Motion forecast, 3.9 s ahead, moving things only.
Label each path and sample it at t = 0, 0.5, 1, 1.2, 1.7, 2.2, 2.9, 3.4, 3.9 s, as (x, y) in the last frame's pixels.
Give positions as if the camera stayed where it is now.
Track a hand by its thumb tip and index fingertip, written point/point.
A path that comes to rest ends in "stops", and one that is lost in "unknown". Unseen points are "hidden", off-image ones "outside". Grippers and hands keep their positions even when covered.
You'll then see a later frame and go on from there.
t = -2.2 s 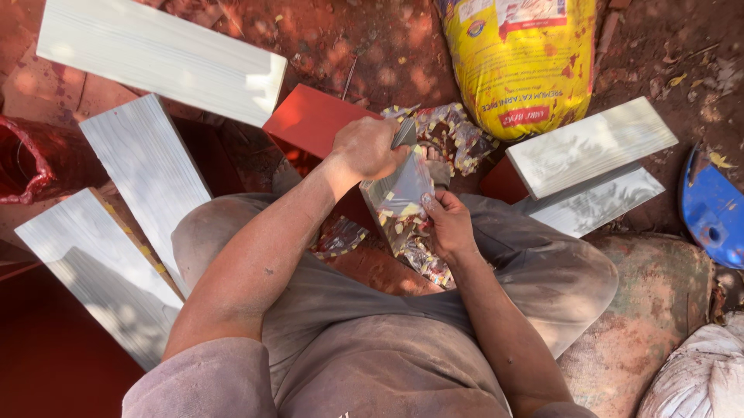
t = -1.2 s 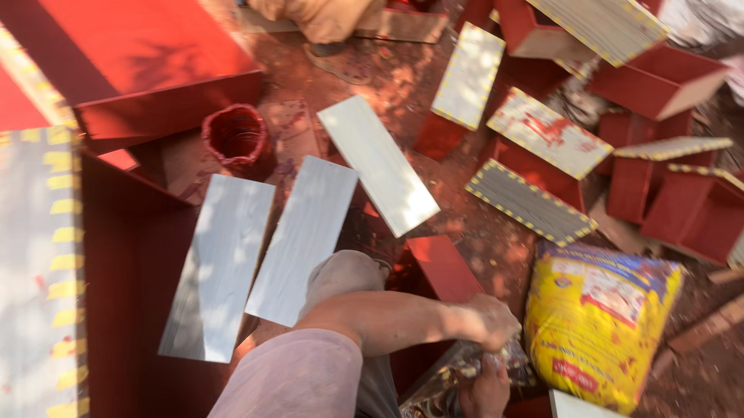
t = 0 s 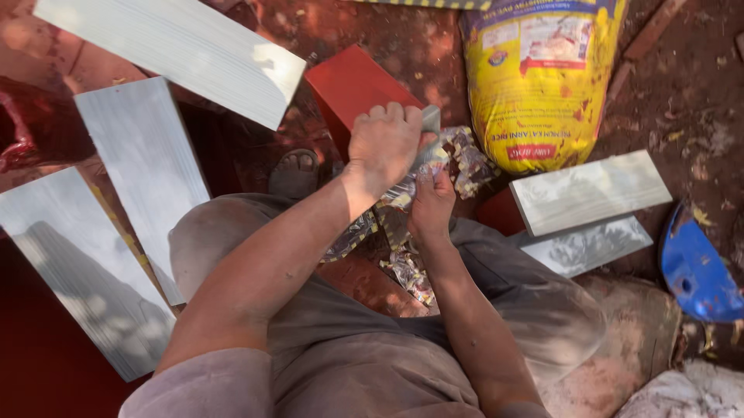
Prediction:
red drawer with grey wood-grain front: (384, 128) (385, 145) (386, 158) (388, 156) (382, 149) (387, 146) (388, 152) stops
clear plastic film with yellow tape: (416, 176) (404, 198) (408, 215) (407, 219) (394, 206) (394, 211) (405, 240) (414, 258) (406, 224)
left hand: (429, 140)/(403, 128) (417, 138)/(391, 131) (415, 132)/(389, 123) (414, 130)/(388, 121) (407, 119)/(380, 107) (409, 138)/(380, 110) (411, 138)/(378, 112) (407, 136)/(377, 108) (405, 129)/(380, 93)
right hand: (424, 169)/(419, 167) (422, 205)/(416, 200) (433, 231)/(425, 234) (435, 241)/(425, 245) (433, 219)/(458, 206) (397, 195)/(392, 197) (420, 244)/(409, 247) (434, 278)/(432, 288) (420, 217)/(430, 218)

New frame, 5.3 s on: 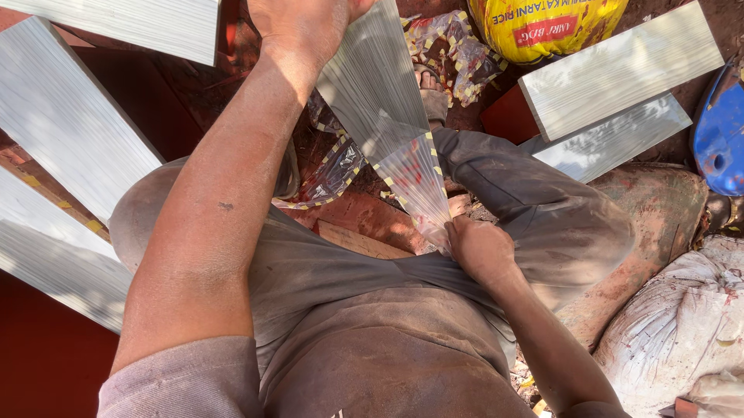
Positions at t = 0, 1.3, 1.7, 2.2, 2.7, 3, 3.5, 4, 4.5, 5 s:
red drawer with grey wood-grain front: (363, 75) (378, 74) (380, 74) (383, 62) (389, 57) (391, 56) (394, 55) (376, 71) (392, 49) (452, 105)
clear plastic film with yellow tape: (416, 180) (537, 101) (502, 93) (487, 78) (485, 92) (485, 84) (489, 80) (507, 80) stops
left hand: outside (397, 18)/outside (399, 21)/outside (397, 11)/outside (395, 12)/outside (393, 14)/outside (393, 12)/outside (393, 10)/outside outside outside
right hand: (447, 227)/(461, 234) (553, 130)/(559, 100) (531, 76)/(534, 63) (520, 72)/(521, 52) (517, 82)/(517, 66) (515, 84)/(520, 63) (512, 76)/(518, 71) (439, 127)/(435, 137) (486, 142)/(473, 143) (572, 200)/(562, 186)

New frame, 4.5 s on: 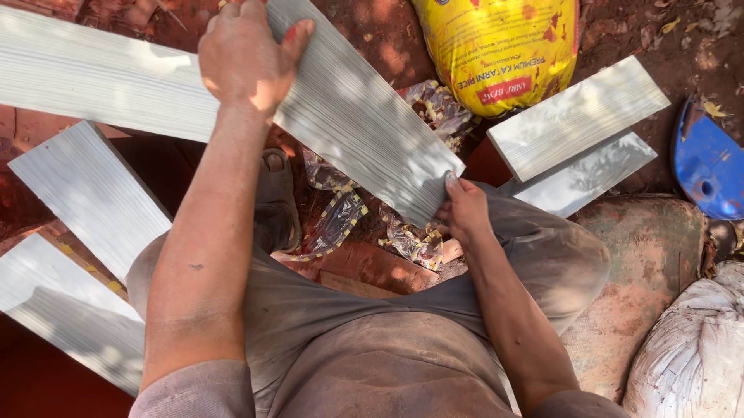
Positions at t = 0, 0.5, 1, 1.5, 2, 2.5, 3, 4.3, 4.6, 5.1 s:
red drawer with grey wood-grain front: (349, 110) (401, 152) (387, 147) (379, 146) (367, 145) (363, 146) stops
strip of yellow, red-stained tape: hidden hidden hidden hidden (463, 218) (463, 218) (463, 218) (463, 218) (463, 218) (451, 198)
left hand: (309, 30)/(261, 13) (325, 33)/(297, 48) (323, 65)/(289, 64) (371, 122)/(349, 99) (388, 230)/(419, 167) (381, 191)/(417, 158) stops
right hand: (451, 176)/(442, 179) (518, 223)/(509, 211) (482, 183)/(472, 181) (461, 165)/(452, 171) (454, 170)/(443, 178) (422, 208)/(432, 194) (422, 204)/(428, 190) (420, 203)/(422, 197) (423, 209)/(423, 206) (429, 207)/(423, 209)

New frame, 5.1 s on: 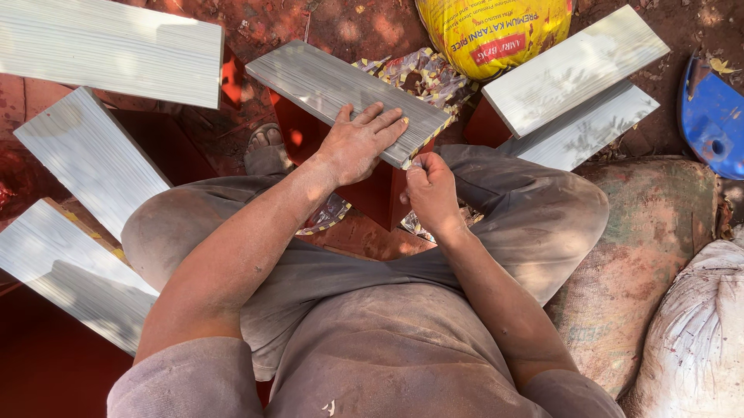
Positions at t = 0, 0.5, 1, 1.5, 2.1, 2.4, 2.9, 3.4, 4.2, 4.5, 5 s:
red drawer with grey wood-grain front: (345, 108) (343, 108) (340, 107) (339, 108) (340, 110) (342, 108) (343, 112) (343, 111) (340, 108) (342, 112) (348, 69)
strip of yellow, red-stained tape: (425, 142) (425, 136) (421, 138) (422, 135) (441, 147) (478, 134) (520, 141) (519, 141) hidden hidden hidden
right hand: (412, 165)/(407, 168) (410, 171)/(408, 168) (406, 160)/(405, 164) (427, 170)/(429, 163) (457, 157)/(457, 163) (516, 153)/(517, 158) (535, 153)/(526, 149) (515, 144)/(522, 157) (468, 128)/(462, 129) (437, 116)/(424, 116) (452, 101)/(441, 86)

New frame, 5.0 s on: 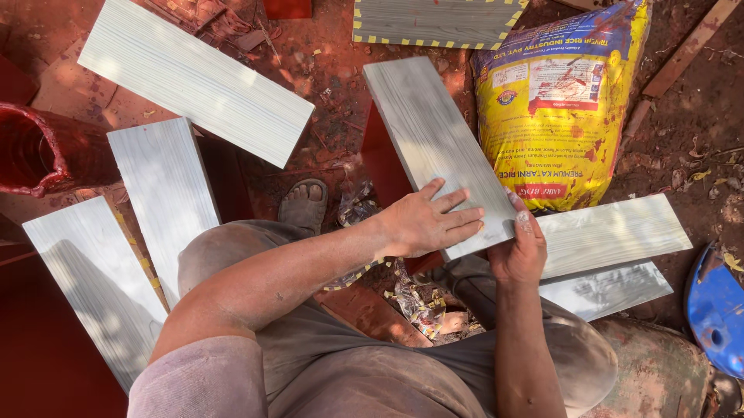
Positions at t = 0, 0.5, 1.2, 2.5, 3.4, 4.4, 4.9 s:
red drawer with grey wood-grain front: (436, 157) (393, 181) (408, 195) (412, 186) (417, 191) (477, 169) (488, 208)
red drawer with yellow-taped white front: (286, 7) (286, 7) (286, 7) outside (306, 13) stops
left hand: (443, 237)/(473, 224) (384, 237)/(412, 222) (399, 133)/(393, 96) outside/(290, 2) (379, 84)/(357, 65) (438, 159)/(424, 118) (404, 196)/(397, 151)
right hand: (517, 217)/(508, 199) (423, 232)/(425, 224) (431, 140)/(451, 124) (426, 150)/(445, 135) (430, 154)/(450, 138) (454, 137)/(479, 122) (496, 167)/(510, 154)

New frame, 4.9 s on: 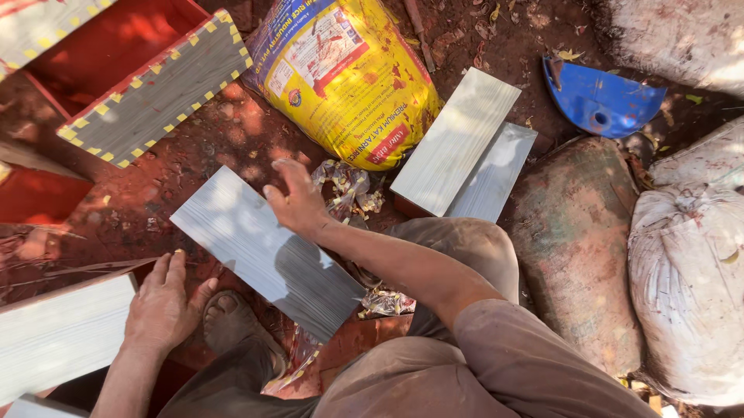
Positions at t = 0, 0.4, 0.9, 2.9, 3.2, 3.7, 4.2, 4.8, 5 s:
red drawer with grey wood-grain front: (267, 253) (267, 253) (265, 249) (647, 213) (673, 306) (575, 354) (526, 315) (507, 276) (506, 299)
left hand: (216, 281)/(178, 249) (248, 304)/(216, 268) (307, 322)/(283, 294) (269, 308)/(246, 284) (258, 305)/(231, 278) (257, 305)/(230, 277) (260, 312)/(235, 289) (272, 311)/(252, 299) (278, 311)/(258, 298)
right hand: (272, 191)/(281, 167) (283, 249)/(296, 207) (259, 265)/(284, 202) (619, 242)/(649, 167) (620, 334)/(589, 248) (551, 384)/(506, 320) (504, 344)/(454, 301) (474, 288)/(459, 266) (463, 270)/(457, 241)

